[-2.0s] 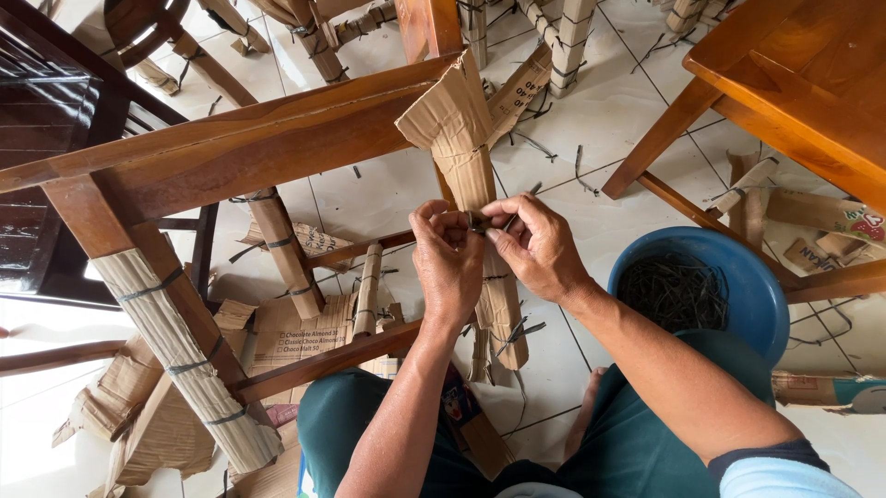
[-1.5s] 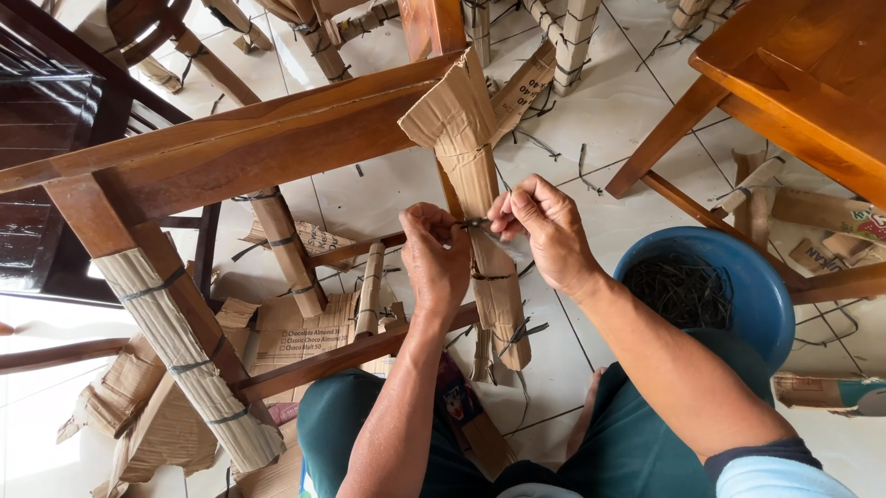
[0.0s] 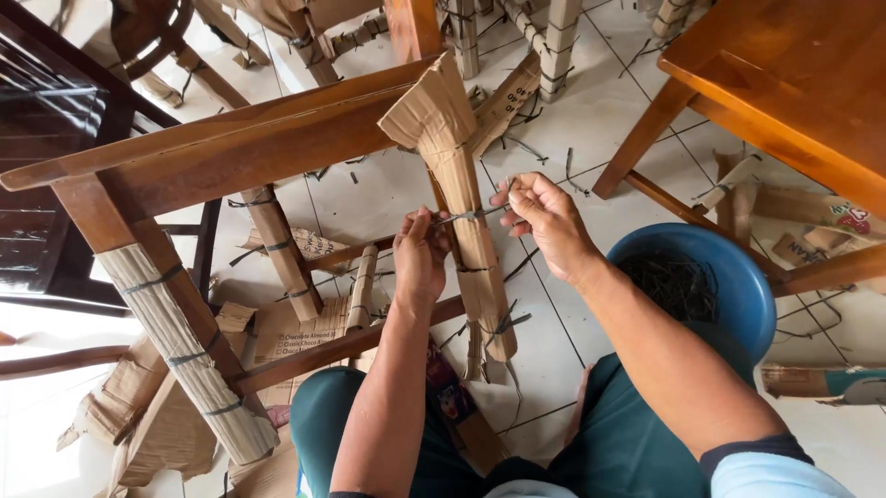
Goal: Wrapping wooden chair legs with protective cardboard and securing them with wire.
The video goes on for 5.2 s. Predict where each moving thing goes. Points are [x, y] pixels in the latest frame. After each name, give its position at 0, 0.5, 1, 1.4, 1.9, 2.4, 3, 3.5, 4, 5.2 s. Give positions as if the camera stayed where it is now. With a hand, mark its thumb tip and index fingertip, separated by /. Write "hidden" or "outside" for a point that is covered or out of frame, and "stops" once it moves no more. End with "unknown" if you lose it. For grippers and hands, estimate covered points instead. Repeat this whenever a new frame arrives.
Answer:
brown wooden chair: [270, 145] [270, 145] [263, 151] [255, 119] [261, 115] [263, 116] [262, 126] [258, 117] stops
dark wire tie: [471, 214] [454, 200] [457, 207] stops
left hand: [421, 208]/[425, 218] [392, 191]/[394, 188] [466, 143]/[438, 150] [473, 143]/[431, 125] [421, 148]/[441, 146] [426, 154]/[442, 153] [420, 140]/[444, 147] [422, 142]/[443, 150] [426, 144]/[433, 150] [418, 145]/[436, 142]
right hand: [511, 189]/[503, 187] [475, 196]/[474, 177] [452, 216]/[456, 168] [446, 200]/[459, 165] [459, 189]/[458, 190] [464, 72]/[458, 65] [463, 110]/[480, 101] [449, 107]/[447, 132] [442, 110]/[442, 124] [450, 109]/[436, 136]

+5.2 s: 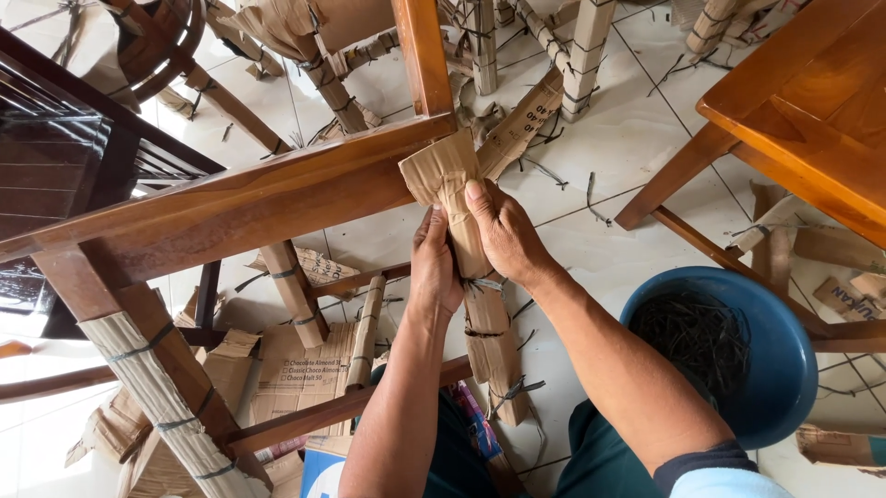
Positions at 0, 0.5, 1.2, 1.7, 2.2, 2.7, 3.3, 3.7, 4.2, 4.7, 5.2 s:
brown wooden chair: [263, 205] [283, 197] [328, 154] [311, 175] [306, 172] [305, 167] [282, 177] [288, 181] [284, 199] [284, 194] [300, 199]
brown cardboard leg wrap: [468, 238] [468, 240] [456, 217] [458, 222] [466, 221] [463, 215] [466, 247] [481, 241] [468, 247] [466, 241] [483, 240]
dark wire tie: hidden hidden hidden hidden hidden [669, 301] [655, 211] [508, 218] [503, 220] hidden hidden
left hand: [434, 201]/[453, 195] [436, 199]/[455, 202] [451, 251]/[445, 229] [440, 258]/[447, 238] [457, 253]/[464, 238] [459, 246]/[456, 231] [443, 235]/[451, 236] [467, 218]/[488, 237] [434, 231]/[442, 230] [188, 358]/[187, 369] [200, 375]/[204, 394]
right hand: [470, 178]/[454, 199] [481, 184]/[471, 199] [754, 302]/[752, 289] [684, 297]/[686, 298] [676, 306]/[673, 302] [665, 311]/[666, 308] [676, 253]/[671, 244] [516, 220]/[504, 220] [447, 285]/[491, 226] [456, 280]/[466, 213] [478, 281]/[480, 213]

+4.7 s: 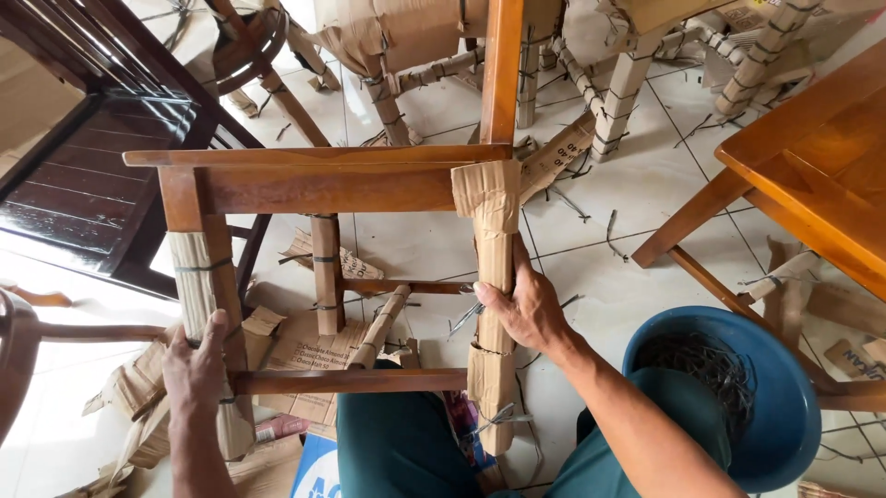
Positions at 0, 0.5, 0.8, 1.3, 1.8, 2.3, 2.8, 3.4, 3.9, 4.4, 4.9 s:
brown wooden chair: [332, 184] [345, 190] [339, 201] [332, 205] [339, 192] stops
brown cardboard leg wrap: [494, 256] [510, 258] [511, 259] [509, 245] [511, 238] [511, 238] [511, 238] [533, 230] [521, 235] [531, 231] [541, 221]
dark wire tie: hidden hidden hidden hidden [555, 208] [537, 224] [477, 202] [551, 187] [574, 179] [559, 185] [561, 172]
left hand: [219, 315]/[212, 326] [227, 332]/[224, 352] [225, 353]/[229, 376] [243, 366]/[246, 384] [309, 346]/[274, 324] [489, 214]/[515, 238] [444, 203]/[455, 213] [550, 185]/[555, 178] [531, 180]/[534, 189] [534, 187]/[531, 194] [559, 185]/[546, 195]
right hand: [482, 288]/[502, 229] [502, 293]/[515, 232] [505, 296]/[519, 232] [505, 275]/[515, 212] [566, 224]/[546, 208] [532, 232]/[517, 232] [561, 183]/[552, 194] [558, 175]/[552, 186] [573, 175]/[564, 185] [571, 180]/[567, 190] [569, 173]/[566, 167]

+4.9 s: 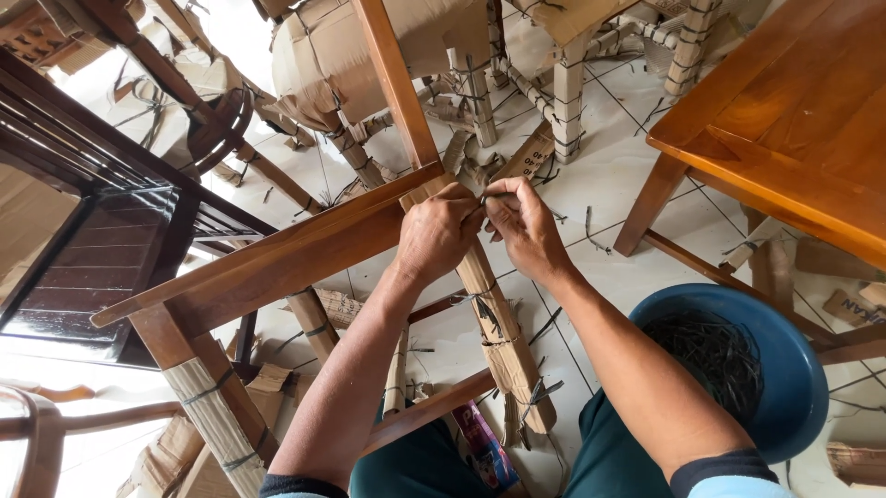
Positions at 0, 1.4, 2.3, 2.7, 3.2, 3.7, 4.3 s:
dark wire tie: [483, 199] [459, 202] [466, 221] [461, 217] [461, 221] [465, 221] [472, 214]
left hand: [484, 213]/[476, 224] [450, 191]/[454, 209] [467, 228]/[459, 219] [452, 223]/[450, 228] [440, 234]/[435, 240] [450, 219]/[453, 239] [448, 227]/[444, 240]
right hand: [490, 200]/[488, 193] [467, 219]/[464, 210] [468, 209]/[469, 223] [471, 205]/[484, 213] [506, 177]/[505, 206] [499, 164]/[497, 189] [535, 156]/[526, 188]

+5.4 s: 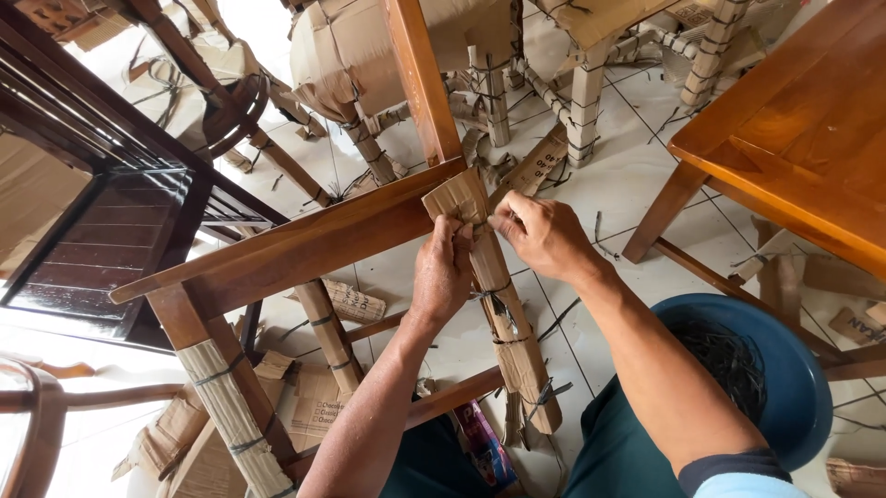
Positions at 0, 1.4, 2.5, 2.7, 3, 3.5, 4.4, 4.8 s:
dark wire tie: [479, 223] [489, 226] [497, 216] [498, 207] [497, 182] [494, 197] [475, 201] [474, 207]
left hand: [469, 225]/[464, 239] [490, 240]/[489, 223] [494, 224]/[498, 218] [494, 217]/[496, 221] [489, 216]/[483, 234] [486, 217]/[488, 223] [482, 215]/[470, 200] [478, 231]/[457, 185]
right hand: [493, 217]/[504, 222] [488, 222]/[497, 230] [497, 203]/[513, 213] [521, 179]/[523, 186] [519, 206]/[509, 190] [511, 203]/[507, 210] [491, 218]/[489, 201] [492, 222]/[481, 214]

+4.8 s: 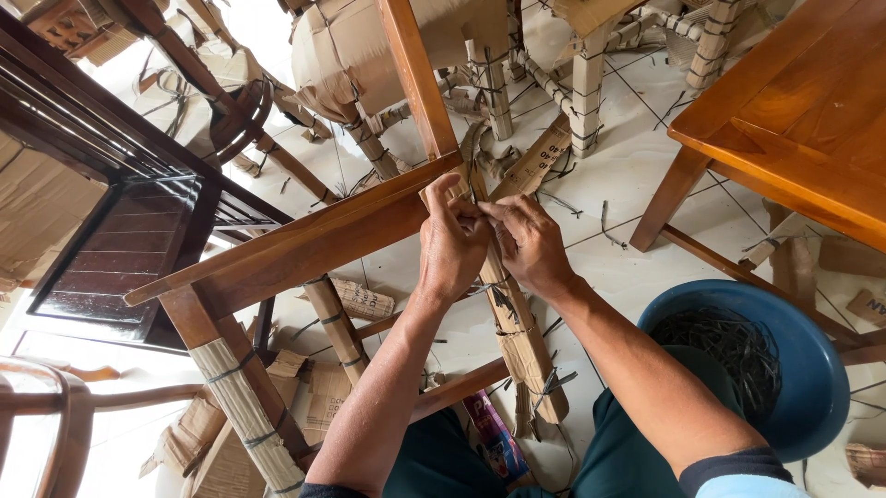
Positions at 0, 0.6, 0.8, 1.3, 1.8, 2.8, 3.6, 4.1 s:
dark wire tie: [473, 202] [476, 217] [480, 218] [477, 224] [473, 226] [478, 215] [480, 221] [483, 225]
left hand: [478, 226]/[456, 181] [474, 232]/[468, 199] [476, 228]/[478, 223] [482, 230]/[476, 227] [459, 238]/[460, 244] [456, 213]/[467, 224] [454, 228]/[460, 237] [447, 234]/[454, 247]
right hand: [492, 217]/[480, 209] [488, 222]/[482, 221] [487, 220]/[481, 223] [486, 217]/[481, 223] [500, 206]/[509, 214] [517, 183]/[514, 204] stops

